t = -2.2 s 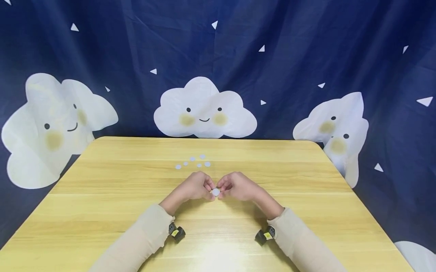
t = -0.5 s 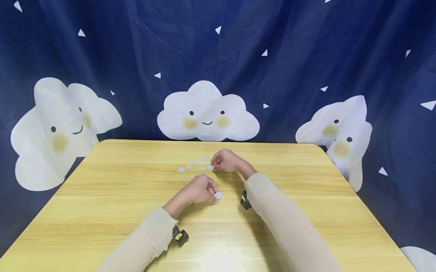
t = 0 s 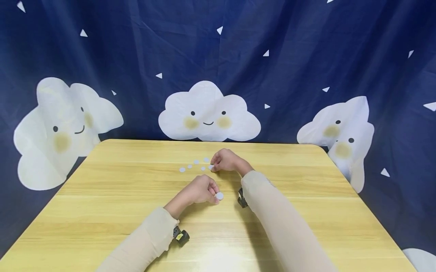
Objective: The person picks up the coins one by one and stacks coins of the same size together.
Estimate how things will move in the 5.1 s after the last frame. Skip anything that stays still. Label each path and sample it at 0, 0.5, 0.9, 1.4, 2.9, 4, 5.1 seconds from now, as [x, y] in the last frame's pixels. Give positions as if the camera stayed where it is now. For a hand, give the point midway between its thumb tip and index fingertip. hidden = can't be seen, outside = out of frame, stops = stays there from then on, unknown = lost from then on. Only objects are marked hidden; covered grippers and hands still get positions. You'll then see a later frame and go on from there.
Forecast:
large silver coin: [212, 167] [213, 168] [214, 166] [215, 164] [229, 187] [223, 195] [220, 196]
right hand: [210, 168] [211, 168] [213, 168] [216, 164] [227, 187] [223, 194] [223, 194]

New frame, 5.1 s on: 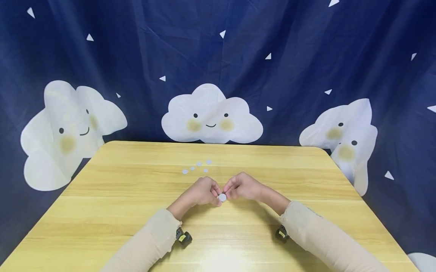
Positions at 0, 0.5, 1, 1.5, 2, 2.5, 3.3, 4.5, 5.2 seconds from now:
left hand: [219, 203] [219, 203] [218, 202] [219, 202] [219, 202] [218, 202] [203, 167] [207, 162] [207, 163]

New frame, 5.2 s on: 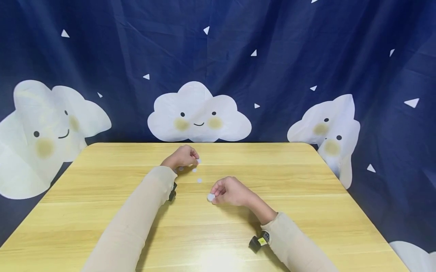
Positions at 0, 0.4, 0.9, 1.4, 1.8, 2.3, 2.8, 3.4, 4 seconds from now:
large silver coin: [198, 161] [198, 161] [199, 158] [199, 158] [197, 162] [197, 173] [199, 186] [203, 193] [206, 194]
left hand: [196, 162] [195, 162] [195, 157] [195, 155] [193, 160] [194, 171] [195, 186] [200, 192] [203, 194]

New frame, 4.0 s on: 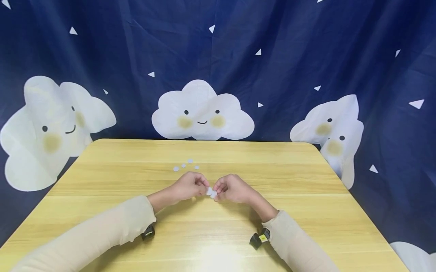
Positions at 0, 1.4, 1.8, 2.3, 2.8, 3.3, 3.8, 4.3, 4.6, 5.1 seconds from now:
small silver coin: [202, 178] [202, 178] [202, 178] [202, 178] [202, 178] [202, 178] [202, 178] [203, 176] [203, 177] [197, 186]
left hand: [206, 191] [208, 192] [208, 197] [209, 197] [209, 198] [203, 188] [195, 172] [202, 177] [202, 179] [196, 187]

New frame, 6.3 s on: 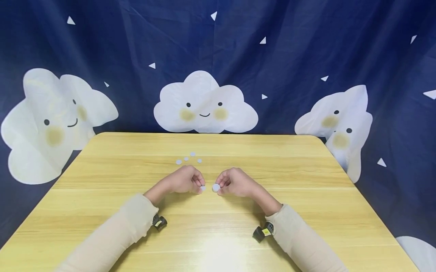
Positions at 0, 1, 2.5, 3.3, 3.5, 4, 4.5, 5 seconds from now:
small silver coin: [200, 161] [200, 161] [199, 161] [199, 162] [200, 162] [205, 165] [208, 174] [205, 182]
right hand: [216, 191] [213, 180] [199, 161] [199, 163] [200, 163] [205, 164] [208, 174] [205, 181]

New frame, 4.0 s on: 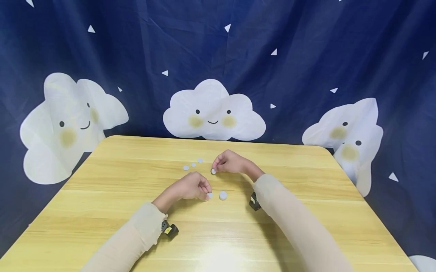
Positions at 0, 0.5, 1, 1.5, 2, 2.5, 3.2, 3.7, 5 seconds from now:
small silver coin: [213, 171] [216, 181] [213, 189] [211, 194] stops
left hand: [207, 197] [207, 197] [207, 198] [206, 199] [205, 199] [204, 199] [204, 199] [205, 199] [191, 166]
right hand: [213, 170] [216, 180] [213, 187] [212, 192] [210, 193] [211, 196] stops

